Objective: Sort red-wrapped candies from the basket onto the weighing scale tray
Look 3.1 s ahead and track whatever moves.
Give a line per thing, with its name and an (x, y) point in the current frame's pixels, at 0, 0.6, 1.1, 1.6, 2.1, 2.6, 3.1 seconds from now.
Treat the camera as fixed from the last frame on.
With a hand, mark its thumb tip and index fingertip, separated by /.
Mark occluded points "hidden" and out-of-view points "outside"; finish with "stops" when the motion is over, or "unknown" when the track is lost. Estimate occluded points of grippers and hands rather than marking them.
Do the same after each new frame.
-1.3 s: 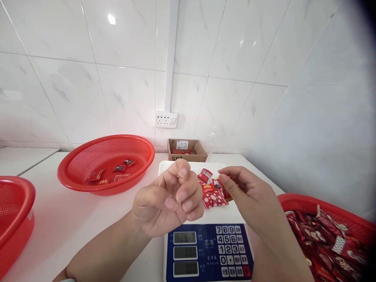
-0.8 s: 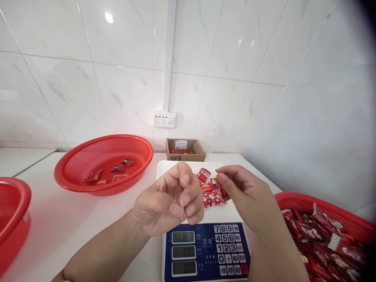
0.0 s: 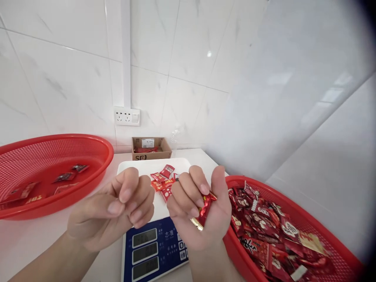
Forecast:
red candy with gold ends: (203, 210) (201, 205) (199, 204) (183, 191) (175, 186) stops
left hand: (125, 208)/(115, 206) (131, 206)/(130, 204) (131, 201)/(131, 204) (128, 210)/(126, 197) (122, 216)/(116, 189) (124, 217)/(118, 191) (138, 220)/(131, 193)
right hand: (216, 164)/(205, 196) (216, 157)/(203, 193) (214, 158)/(202, 192) (172, 172)/(176, 192) (167, 188)/(164, 181) (165, 184)/(163, 174) (165, 185)/(161, 174)

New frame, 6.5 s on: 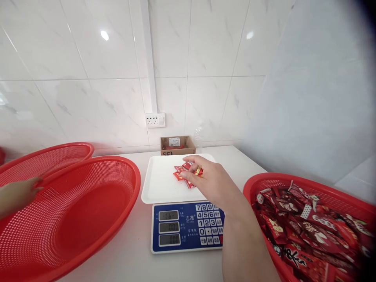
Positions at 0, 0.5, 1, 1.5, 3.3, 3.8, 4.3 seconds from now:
red candy with gold ends: (198, 171) (199, 170) (204, 169) (208, 165) (228, 159) (228, 159) (232, 161)
red candy with white dots: (190, 183) (190, 183) (190, 183) (190, 183) (190, 183) (193, 170) (195, 158)
red candy with white label: (187, 166) (187, 166) (187, 166) (187, 166) (187, 166) (196, 169) (205, 173)
right hand: (184, 171)/(182, 161) (185, 170)/(183, 161) (189, 164)/(187, 158) (192, 159)/(190, 154) (211, 146)/(207, 152) (212, 145)/(208, 151) (214, 145)/(210, 151)

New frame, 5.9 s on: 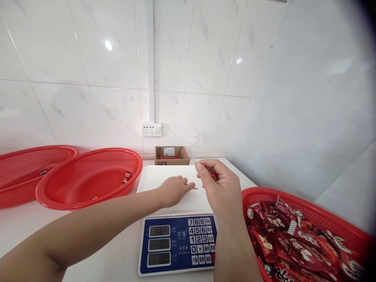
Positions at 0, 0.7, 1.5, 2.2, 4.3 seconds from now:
red candy with gold ends: (213, 175) (175, 182) (172, 169) (153, 174) (161, 187)
right hand: (197, 162)/(194, 167) (184, 163)/(183, 150) (169, 169)/(172, 191) (159, 178)/(161, 199) (280, 268)/(260, 247)

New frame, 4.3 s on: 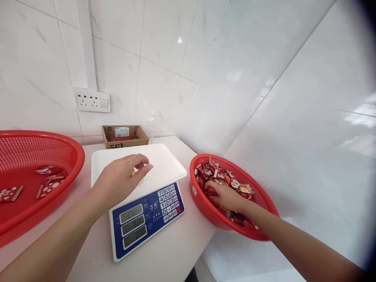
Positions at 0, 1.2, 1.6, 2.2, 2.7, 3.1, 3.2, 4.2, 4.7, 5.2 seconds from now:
red candy with black and white lettering: hidden hidden hidden hidden hidden (160, 166) (148, 164) (161, 145) (159, 150) (155, 161)
dark red candy packet with gold lettering: hidden hidden hidden hidden hidden hidden hidden (122, 152) (125, 154) (141, 166)
bright red candy packet: hidden hidden hidden hidden hidden hidden hidden (111, 141) (115, 140) (133, 151)
dark red candy packet with gold lettering: hidden hidden hidden hidden (220, 181) (152, 183) (149, 182) (120, 173) (122, 176) (129, 184)
left hand: (149, 164)/(147, 167) (152, 168)/(150, 170) (152, 169)/(150, 171) (152, 169)/(150, 171) (161, 172)/(160, 171) (146, 150)/(166, 154) (137, 145)/(154, 150) (120, 134)/(129, 142) (127, 135)/(133, 145) (147, 149)/(144, 162)
right hand: (214, 198)/(205, 191) (201, 193)/(193, 189) (213, 213)/(200, 198) (209, 197)/(201, 195) (212, 164)/(214, 162) (149, 169)/(144, 158) (139, 168)/(132, 155) (160, 144)/(158, 130) (157, 147)/(154, 139) (153, 147)/(150, 160)

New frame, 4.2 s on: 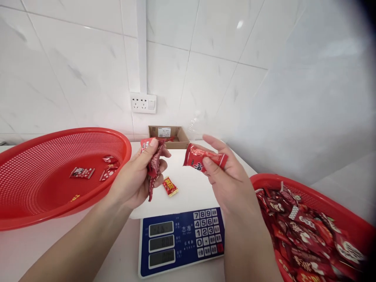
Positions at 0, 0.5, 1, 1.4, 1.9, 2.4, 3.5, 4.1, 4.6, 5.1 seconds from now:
red candy with black and white lettering: (205, 158) (202, 162) (199, 182) stops
dark red candy packet with gold lettering: (156, 159) (158, 164) (176, 184) (183, 183) (198, 172) (212, 158) hidden hidden hidden (186, 172)
bright red candy packet: (147, 146) (150, 146) (168, 161) (167, 162) (169, 166) (168, 165) (187, 176) (194, 182) (188, 174) (175, 179)
dark red candy packet with gold lettering: (152, 185) (152, 192) (158, 207) (161, 211) (155, 214) (154, 215) (161, 208) (161, 209) (149, 193) (149, 189)
left hand: (157, 138)/(165, 149) (164, 141)/(169, 154) (185, 163)/(179, 178) (184, 162)/(182, 173) (187, 165)/(180, 179) (183, 165)/(176, 185) (182, 163)/(178, 194) (182, 167)/(177, 202) (162, 161)/(170, 161) (158, 168)/(163, 156)
right hand: (203, 156)/(203, 137) (199, 158)/(195, 146) (193, 163)/(188, 177) (188, 168)/(190, 187) (185, 169)/(186, 184) (202, 153)/(200, 169) (195, 167)/(193, 179) (180, 175)/(192, 202) (182, 165)/(194, 188) (177, 169)/(176, 166)

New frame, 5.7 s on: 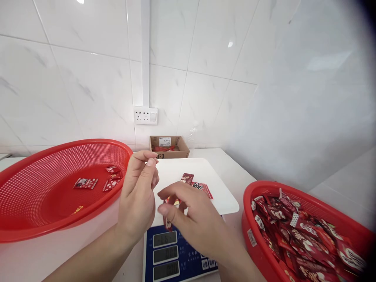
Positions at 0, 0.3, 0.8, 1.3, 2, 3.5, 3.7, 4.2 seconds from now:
red candy with black and white lettering: (201, 189) (201, 189) (201, 189) (201, 189) (201, 189) (201, 189) (201, 189) (200, 181)
dark red candy packet with gold lettering: hidden hidden hidden hidden (183, 176) (183, 175) (170, 177) (175, 189)
left hand: (154, 158)/(156, 159) (174, 173)/(177, 173) outside unknown
right hand: (159, 202)/(157, 202) (181, 176)/(176, 176) (201, 168)/(195, 172) (203, 167)/(198, 176) (191, 171)/(189, 188) (193, 172)/(192, 190) (196, 173)/(194, 182) (193, 183)/(189, 172)

